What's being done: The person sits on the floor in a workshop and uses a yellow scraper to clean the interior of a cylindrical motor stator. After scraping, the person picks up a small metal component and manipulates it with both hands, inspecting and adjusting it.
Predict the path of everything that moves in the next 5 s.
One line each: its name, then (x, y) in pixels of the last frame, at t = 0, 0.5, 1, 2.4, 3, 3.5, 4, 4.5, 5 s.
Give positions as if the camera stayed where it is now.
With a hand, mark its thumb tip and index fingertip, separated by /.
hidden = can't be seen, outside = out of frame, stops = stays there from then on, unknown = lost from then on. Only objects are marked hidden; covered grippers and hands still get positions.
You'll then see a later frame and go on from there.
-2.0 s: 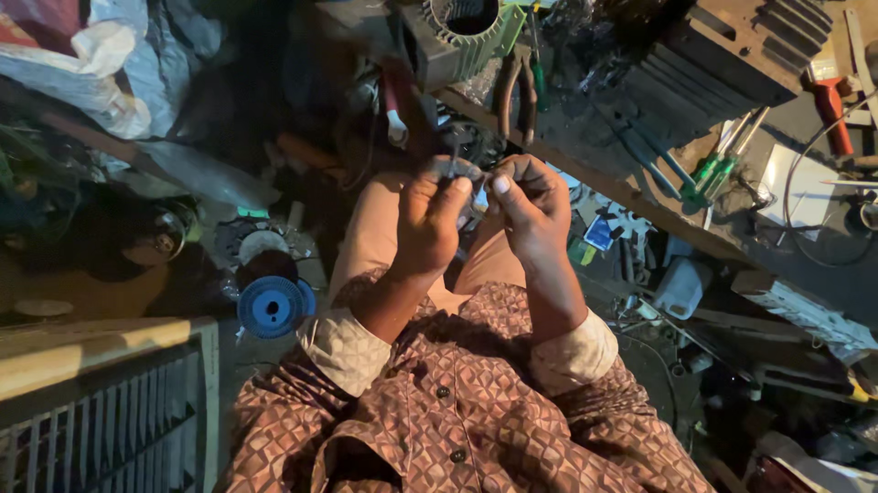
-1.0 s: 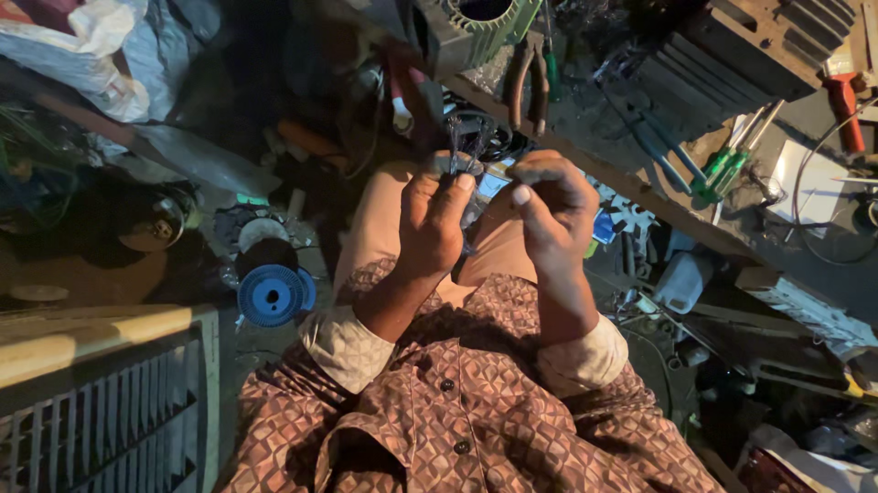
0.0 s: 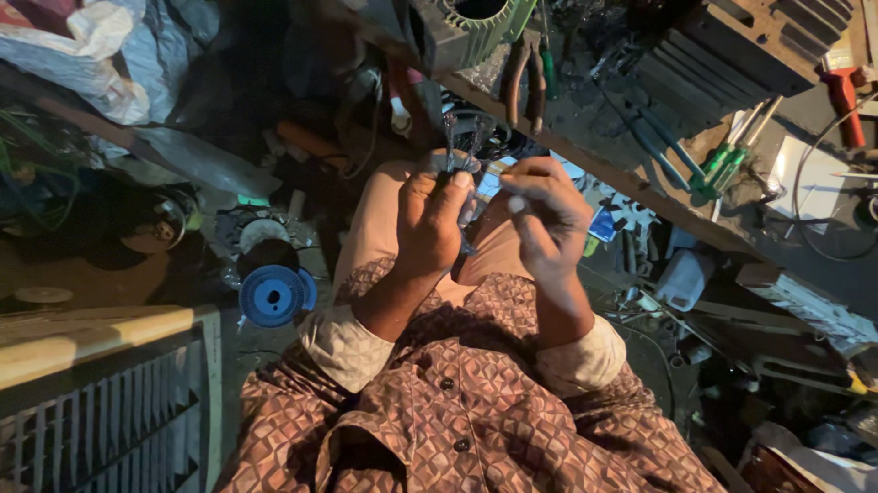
right hand: (517, 202)/(509, 182) (523, 208)/(514, 163) (512, 197)/(511, 161) (517, 204)/(519, 168) (525, 196)/(521, 159) (519, 196)/(512, 166) (522, 206)/(509, 171) (520, 197)/(514, 159) (524, 200)/(510, 181)

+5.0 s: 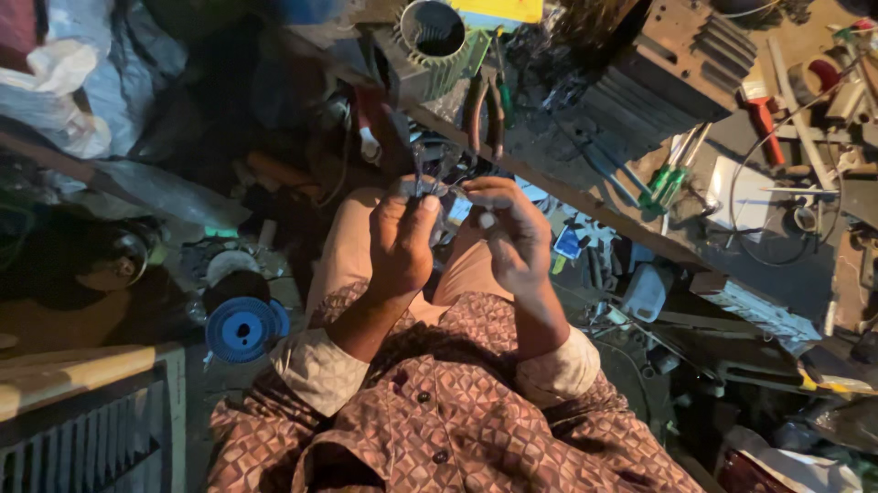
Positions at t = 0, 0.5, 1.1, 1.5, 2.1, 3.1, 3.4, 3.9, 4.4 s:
small dark copper wire coil: (429, 179) (432, 180) (434, 180) (440, 185) (446, 184) (446, 183) (449, 191) (454, 187) (453, 183)
left hand: (429, 199)/(443, 196) (434, 201)/(446, 196) (434, 201)/(446, 197) (438, 205)/(450, 201) (449, 202)/(455, 204) (447, 204)/(454, 204) (453, 211)/(457, 213) (452, 207)/(456, 209) (451, 204)/(457, 207)
right hand: (489, 217)/(474, 199) (496, 212)/(486, 191) (491, 201)/(485, 175) (489, 196)/(492, 178) (471, 208)/(477, 207) (491, 201)/(482, 191) (466, 205)/(468, 193) (465, 204)/(472, 203) (473, 207)/(476, 210)

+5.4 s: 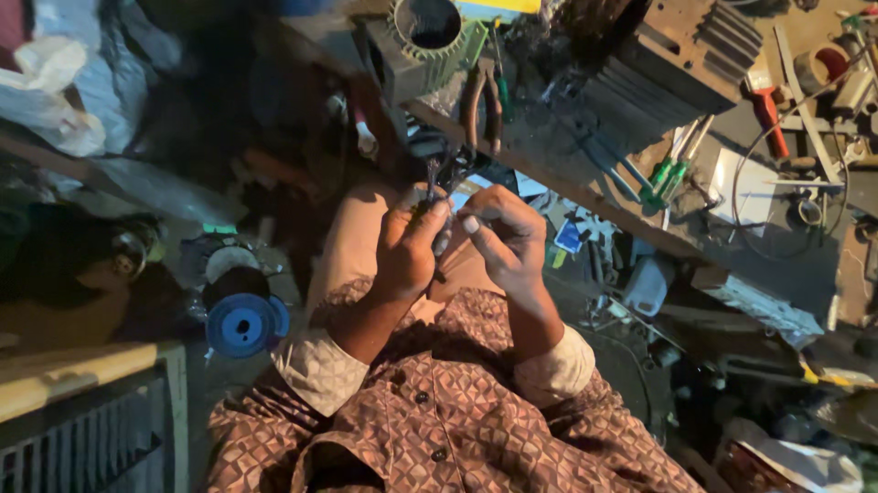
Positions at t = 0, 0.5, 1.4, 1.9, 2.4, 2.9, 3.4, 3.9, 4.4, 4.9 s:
right hand: (468, 221)/(469, 222) (461, 228)/(461, 222) (472, 230)/(466, 221) (484, 230)/(463, 219) (476, 231)/(471, 223) (479, 205)/(486, 197) (470, 220)/(475, 218) (477, 217)/(480, 206) (480, 206)/(485, 193) (477, 202)/(480, 200)

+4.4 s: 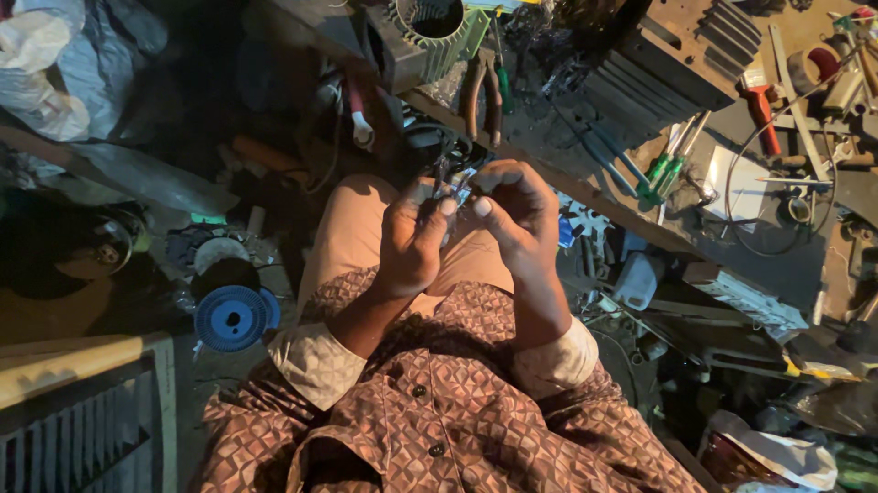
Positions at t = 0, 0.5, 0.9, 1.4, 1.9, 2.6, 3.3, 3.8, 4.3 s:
left hand: (448, 203)/(457, 201) (448, 202)/(459, 201) (446, 198)/(454, 201) (449, 199)/(457, 200) (449, 200)/(456, 203) (442, 185)/(444, 191) (452, 195)/(457, 197) stops
right hand: (479, 202)/(484, 189) (476, 198)/(479, 196) (473, 217)/(471, 210) (481, 199)/(486, 195) (468, 208)/(474, 205) (480, 217)/(478, 210) (477, 205)/(487, 194) (483, 209)/(496, 198) (482, 210)/(490, 194)

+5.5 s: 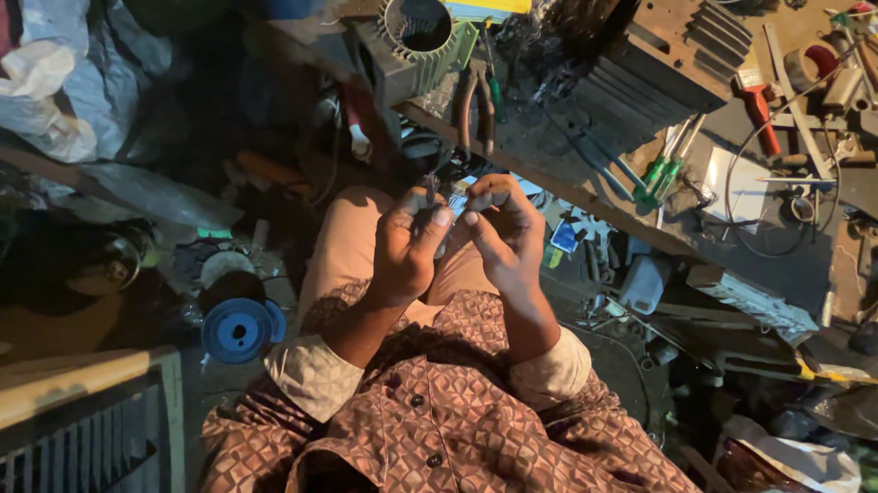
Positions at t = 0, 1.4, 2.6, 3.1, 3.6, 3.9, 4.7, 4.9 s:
small dark copper wire coil: (440, 194) (449, 168) (449, 161) (455, 168) stops
left hand: (444, 211)/(450, 208) (450, 183)/(456, 183) (451, 174)/(459, 175) (457, 183)/(464, 179) stops
right hand: (471, 215)/(476, 209) (473, 182)/(478, 163) (470, 188)/(474, 185) (483, 183)/(486, 163) (480, 180)/(485, 175) (488, 187)/(491, 180) (491, 197)/(493, 185) (485, 202)/(488, 195)

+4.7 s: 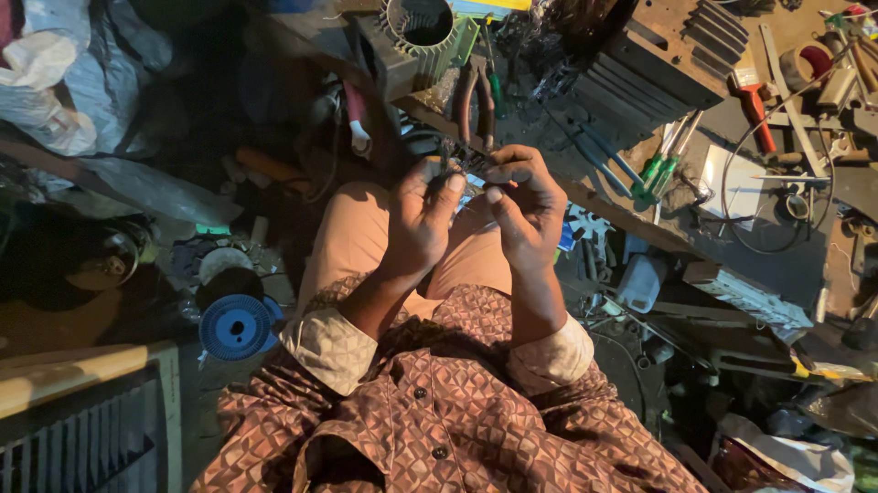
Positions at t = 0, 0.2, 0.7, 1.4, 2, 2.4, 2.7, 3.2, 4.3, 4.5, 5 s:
right hand: (491, 192)/(494, 180) (486, 197)/(489, 190) (491, 200)/(493, 162) (488, 200)/(492, 177) (481, 190)/(490, 170) (473, 193)/(480, 189) (469, 195)/(475, 195) (478, 204)/(483, 197) (483, 190)/(486, 194) (485, 191)/(487, 196) (492, 191)/(490, 193)

